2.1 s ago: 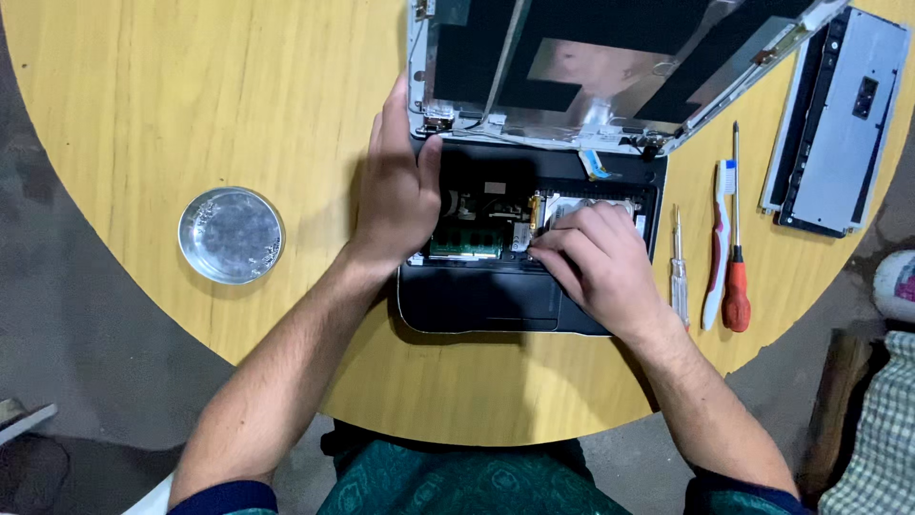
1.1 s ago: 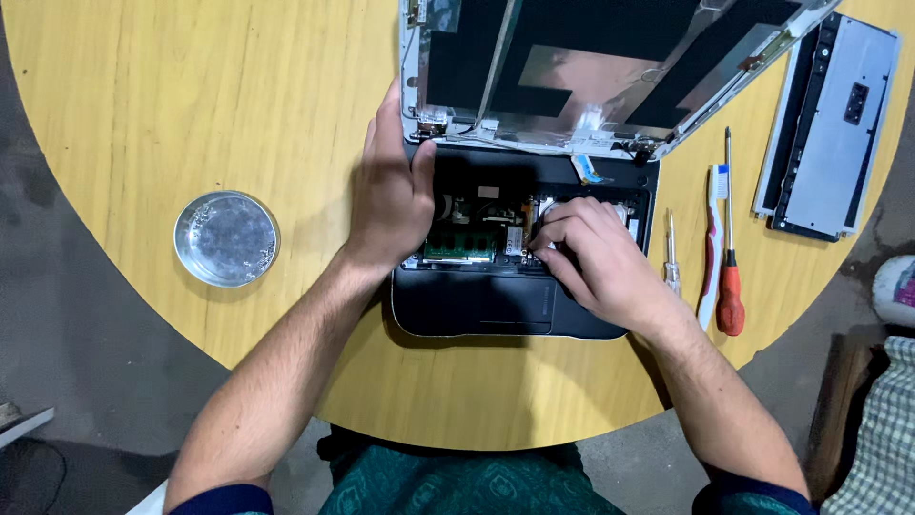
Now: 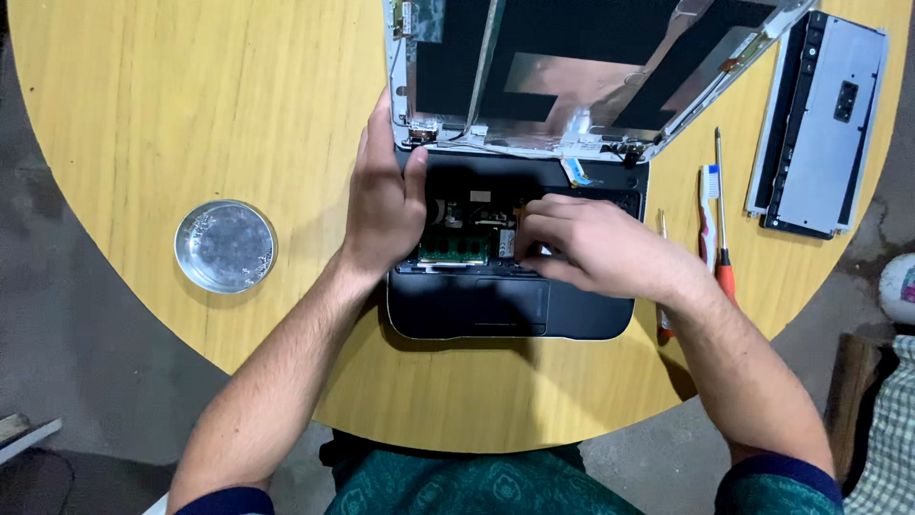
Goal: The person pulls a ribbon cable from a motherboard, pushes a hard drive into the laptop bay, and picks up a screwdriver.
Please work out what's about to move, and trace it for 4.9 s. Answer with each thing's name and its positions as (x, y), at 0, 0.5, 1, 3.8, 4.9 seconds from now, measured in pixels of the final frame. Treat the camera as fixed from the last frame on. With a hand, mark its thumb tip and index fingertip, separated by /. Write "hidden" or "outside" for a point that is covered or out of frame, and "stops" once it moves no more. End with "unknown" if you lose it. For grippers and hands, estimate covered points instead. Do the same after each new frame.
red-handled screwdriver: (723, 253) (723, 253) (723, 253) (755, 267) (499, 298)
left hand: (422, 148)/(388, 91) (421, 150)/(390, 90) (421, 150)/(388, 90) outside (273, 311)/(112, 239)
right hand: (525, 263)/(524, 258) (526, 250)/(538, 254) (522, 263)/(524, 258) (755, 291)/(755, 294) (508, 321)/(492, 317)

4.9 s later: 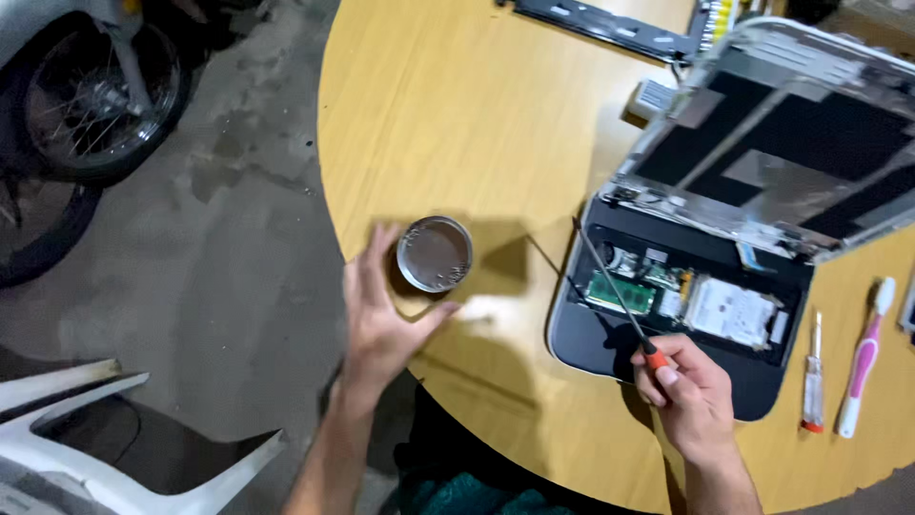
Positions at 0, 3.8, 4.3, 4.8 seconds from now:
red-handled screwdriver: (646, 345) (547, 232) (568, 229) outside
right hand: (662, 367)/(638, 360) (524, 224)/(510, 260) (552, 221)/(528, 251) (875, 411)/(817, 419)

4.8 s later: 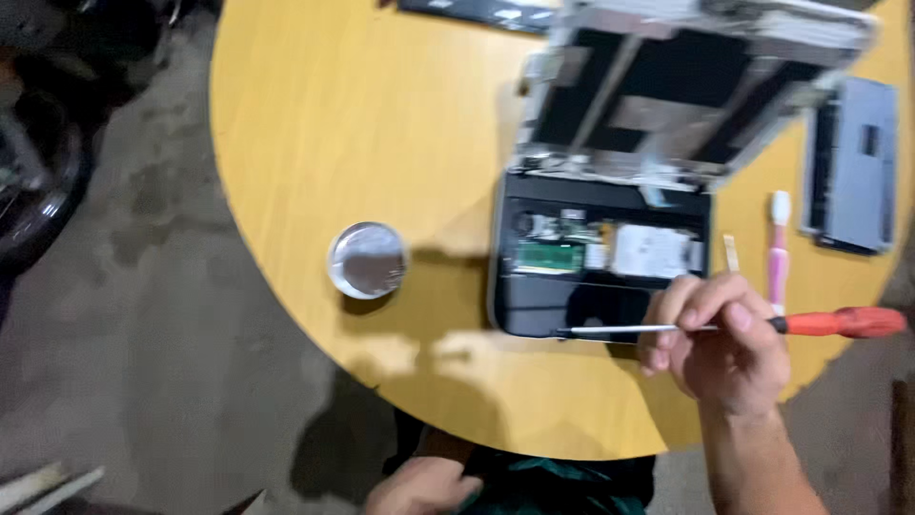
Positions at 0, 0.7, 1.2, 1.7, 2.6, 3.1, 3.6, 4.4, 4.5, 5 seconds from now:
red-handled screwdriver: (775, 325) outside outside (724, 359) (569, 275) (492, 206) (479, 209) stops
left hand: (499, 499)/(517, 443) (743, 385)/(737, 379) (655, 367)/(670, 352) (377, 270)/(386, 262) (363, 260)/(358, 273) (381, 273)/(373, 271) (404, 299)/(400, 266) (390, 295)/(404, 271) stops
right hand: (725, 310)/(684, 327) outside/(875, 402) (877, 384)/(840, 393) (684, 350)/(659, 360) (511, 278)/(503, 286) (444, 211)/(444, 237) (431, 210)/(433, 241) stops

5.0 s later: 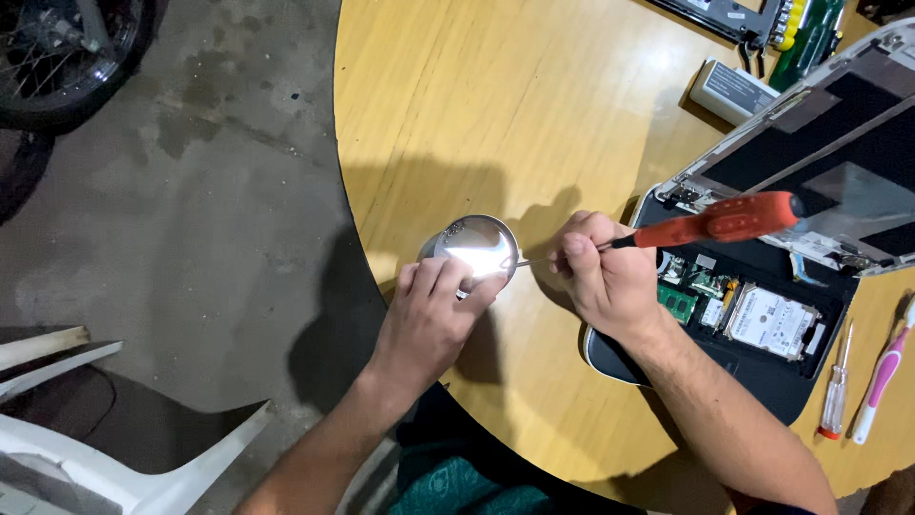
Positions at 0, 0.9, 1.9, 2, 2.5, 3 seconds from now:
red-handled screwdriver: (625, 242) outside outside outside outside outside
small dark screw: hidden (764, 400) outside outside (906, 484) outside
left hand: (474, 294)/(507, 275) (766, 421)/(767, 393) outside outside (907, 494)/outside outside
right hand: (571, 232)/(556, 262) outside outside outside outside outside

